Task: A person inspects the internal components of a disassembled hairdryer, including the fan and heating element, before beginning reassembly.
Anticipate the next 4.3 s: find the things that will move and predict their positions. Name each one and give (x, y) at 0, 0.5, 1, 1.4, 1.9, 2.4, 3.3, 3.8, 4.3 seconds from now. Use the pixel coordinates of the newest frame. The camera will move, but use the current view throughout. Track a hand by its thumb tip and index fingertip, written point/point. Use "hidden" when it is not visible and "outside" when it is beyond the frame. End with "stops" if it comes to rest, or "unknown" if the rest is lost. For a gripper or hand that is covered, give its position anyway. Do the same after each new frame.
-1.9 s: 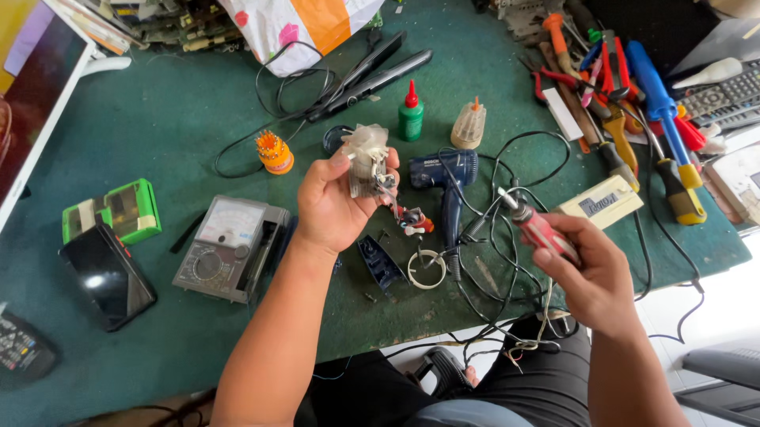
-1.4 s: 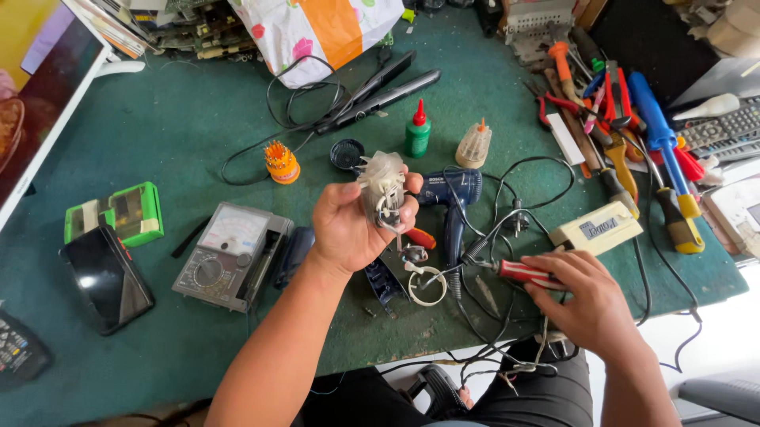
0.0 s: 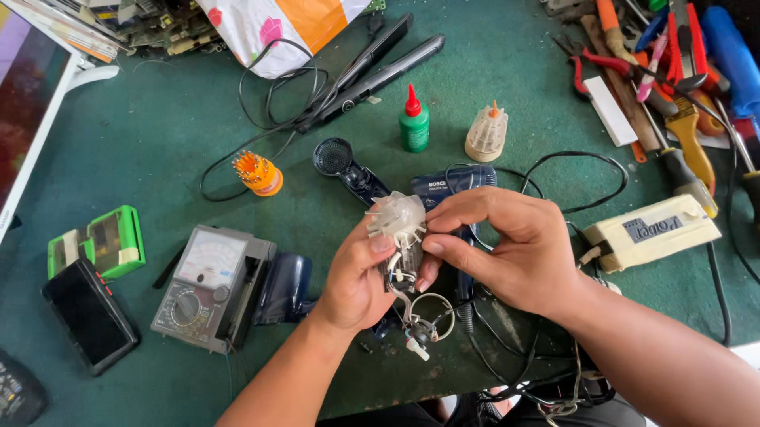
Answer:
hairdryer fan and heating element assembly: (400, 235) (402, 233) (405, 230) (407, 218) (410, 211) (413, 204) (397, 204) (396, 215) (403, 224)
left hand: (391, 244)/(418, 217) (398, 240)/(414, 219) (401, 238)/(412, 215) (395, 237)/(407, 210) (411, 231)/(405, 198) (418, 234)/(397, 193) (401, 221)/(394, 191) (407, 238)/(393, 191) (410, 250)/(403, 212)
right hand: (426, 244)/(434, 229) (421, 235)/(430, 232) (426, 239)/(437, 221) (434, 224)/(436, 210) (434, 201)/(436, 197) (451, 205)/(451, 193) (468, 217)/(462, 160) (438, 248)/(425, 182) (441, 257)/(430, 191)

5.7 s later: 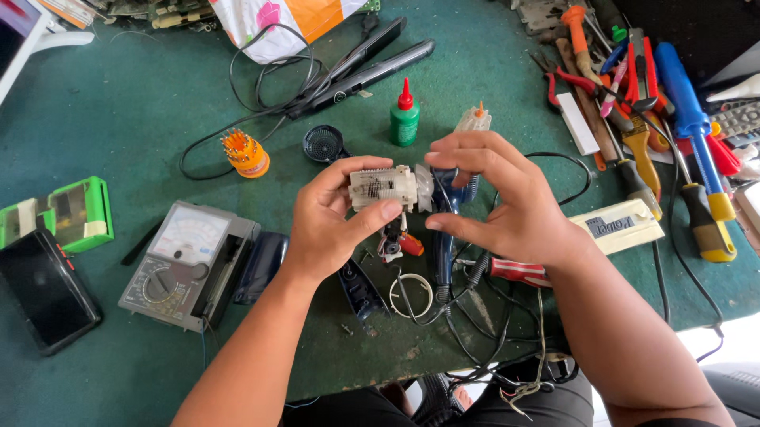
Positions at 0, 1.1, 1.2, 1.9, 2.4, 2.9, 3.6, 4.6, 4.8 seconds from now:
hairdryer fan and heating element assembly: (389, 189) (402, 198) (402, 197) (391, 188) (374, 197) (351, 189) (352, 176) (356, 179) (359, 172)
white plastic ring: (411, 295) (411, 295) (411, 295) (411, 295) (411, 295) (410, 245) (474, 174) (461, 199) (452, 207)
left hand: (395, 206)/(388, 168) (406, 207)/(404, 184) (404, 205)/(403, 183) (389, 191)/(392, 173) (353, 203)/(374, 174) (311, 189)/(348, 161) (315, 176)/(345, 157) (323, 177)/(355, 162) (323, 173)/(349, 153)
right hand: (429, 224)/(431, 161) (421, 229)/(428, 182) (421, 226)/(428, 180) (424, 228)/(431, 162) (418, 316)/(392, 265) (415, 271)/(414, 235) (514, 181)/(457, 160) (502, 214)/(451, 214) (487, 222)/(445, 228)

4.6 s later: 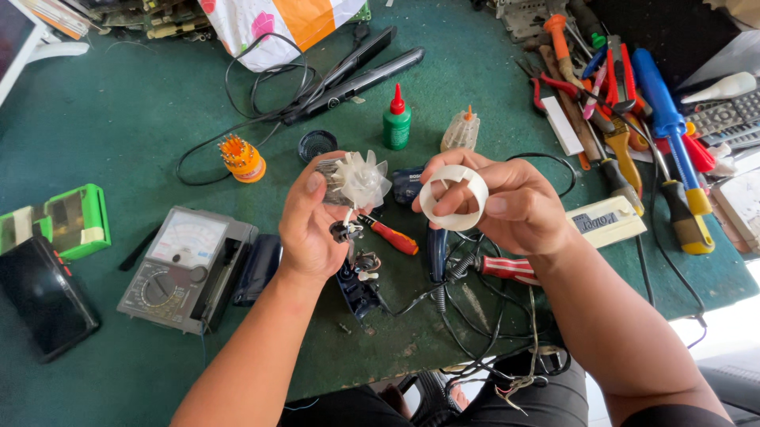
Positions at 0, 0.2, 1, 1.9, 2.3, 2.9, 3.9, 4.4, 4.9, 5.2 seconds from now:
hairdryer fan and heating element assembly: (353, 180) (356, 174) (355, 163) (426, 179) (469, 142) (466, 146) (465, 149) (432, 191) (406, 228) (402, 231)
white plastic ring: (454, 198) (445, 206) (401, 267) (401, 274) stops
dark blue hairdryer barrel housing: (259, 269) (259, 269) (259, 269) (259, 269) (259, 269) (259, 269) (329, 194) (327, 217) (353, 220) (356, 223)
left hand: (321, 179)/(351, 165) (321, 175)/(346, 156) (328, 164)/(349, 150) (287, 148)/(305, 133) (215, 144)/(213, 145) (244, 332)/(267, 221) (316, 161)/(346, 159) (331, 193)/(336, 187) (331, 190)/(355, 204) (335, 203)/(355, 204)
right hand: (492, 209)/(444, 211) (478, 217)/(438, 225) (411, 294)/(401, 267) (442, 196)/(436, 149) (500, 156)/(476, 121) (496, 156)/(478, 122) (480, 170)/(471, 111) (431, 213)/(448, 140) (403, 247)/(410, 188) (402, 251)/(411, 198)

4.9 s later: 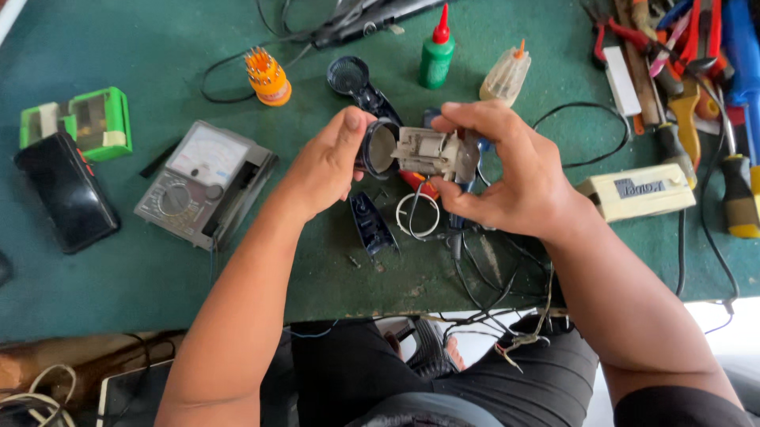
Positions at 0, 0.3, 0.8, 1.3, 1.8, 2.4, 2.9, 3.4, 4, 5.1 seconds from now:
hairdryer fan and heating element assembly: (433, 154) (429, 157) (423, 161) (423, 166) (483, 117) (540, 79) (528, 78) (527, 81) (533, 73) (466, 117)
white plastic ring: (417, 215) (417, 215) (417, 215) (417, 215) (417, 215) (417, 215) (417, 215) (417, 215) (425, 212) (383, 112)
dark blue hairdryer barrel housing: (376, 148) (380, 148) (382, 157) (390, 161) (337, 143) (334, 153) (360, 148) (367, 143) (342, 121) (342, 121)
left hand: (357, 110)/(380, 134) (361, 118)/(380, 133) (378, 127)/(391, 144) (388, 132)/(397, 152) (332, 105)/(332, 134) (334, 118)/(305, 160) (363, 104)/(334, 142) (385, 126)/(382, 120) (429, 232)/(440, 191) (373, 126)/(366, 91)
right hand: (428, 176)/(445, 107) (425, 181)/(445, 119) (418, 187)/(439, 124) (415, 200)/(435, 125) (490, 149)/(559, 57) (577, 90)/(571, 19) (563, 86)/(560, 2) (561, 87)/(557, 9) (572, 80)/(565, 7) (476, 152)/(522, 44)

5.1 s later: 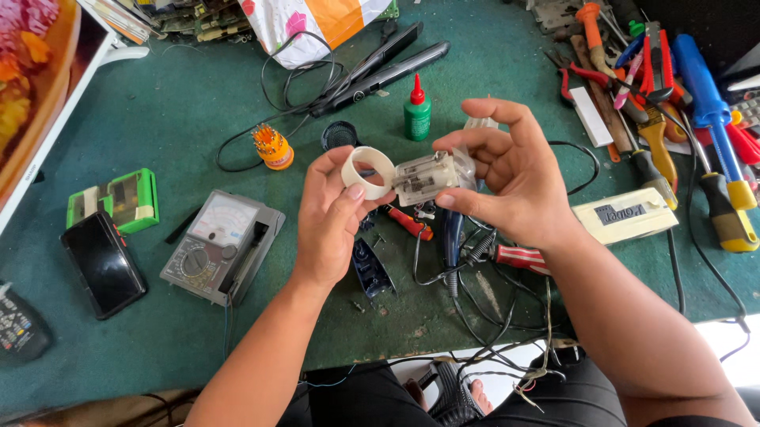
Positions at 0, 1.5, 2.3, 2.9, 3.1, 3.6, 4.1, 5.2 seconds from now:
hairdryer fan and heating element assembly: (432, 176) (400, 246) (375, 192) (381, 191) (383, 189) (391, 180) (401, 184) (407, 207)
white plastic ring: (368, 173) (396, 173) (403, 172) (402, 179) (404, 176) (415, 166) (406, 178) (412, 213)
left hand: (357, 189)/(351, 159) (378, 191)/(388, 157) (341, 166)/(356, 172) (366, 204)/(365, 173) (370, 198)/(365, 175) (389, 203)/(376, 171) (372, 196)/(384, 166) (377, 207)/(399, 168)
right hand: (445, 204)/(470, 114) (428, 201)/(426, 139) (420, 204)/(438, 152) (414, 214)/(418, 157) (414, 213)/(420, 158) (425, 197)/(420, 151) (414, 229)/(446, 166) (416, 234)/(422, 180)

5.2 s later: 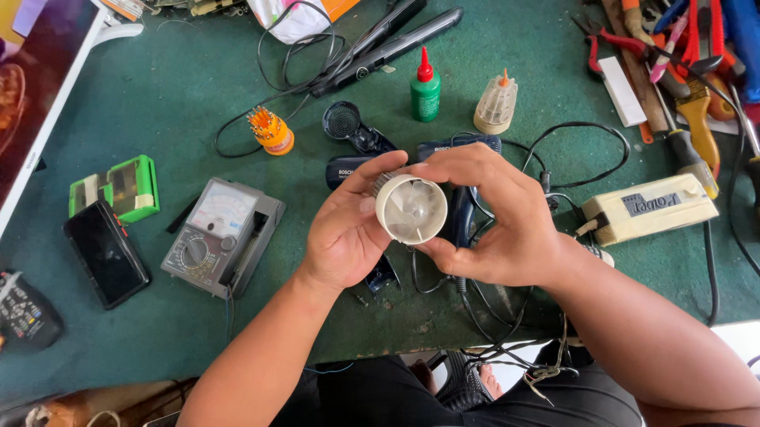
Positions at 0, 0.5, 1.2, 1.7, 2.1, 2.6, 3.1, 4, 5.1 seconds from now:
hairdryer fan and heating element assembly: (406, 204) (392, 180) (388, 185) (388, 180) (385, 178) (393, 189) (366, 158) (390, 180) (396, 204)
white plastic ring: (412, 210) (423, 175) (416, 179) (414, 173) (412, 171) (420, 178) (381, 141) (379, 163) (409, 205)
left hand: (374, 203)/(400, 158) (382, 187)/(380, 156) (384, 194)/(378, 166) (379, 188)/(379, 159) (384, 192)/(373, 160) (400, 213)/(380, 188) (355, 170)/(346, 150) (388, 197)/(374, 142) (400, 203)/(380, 168)
right hand: (415, 236)/(422, 176) (433, 212)/(417, 142) (433, 215)/(412, 145) (431, 210)/(423, 130) (429, 218)/(417, 136) (436, 215)/(431, 131) (401, 236)/(408, 159) (462, 177)/(444, 139) (407, 235)/(411, 157)

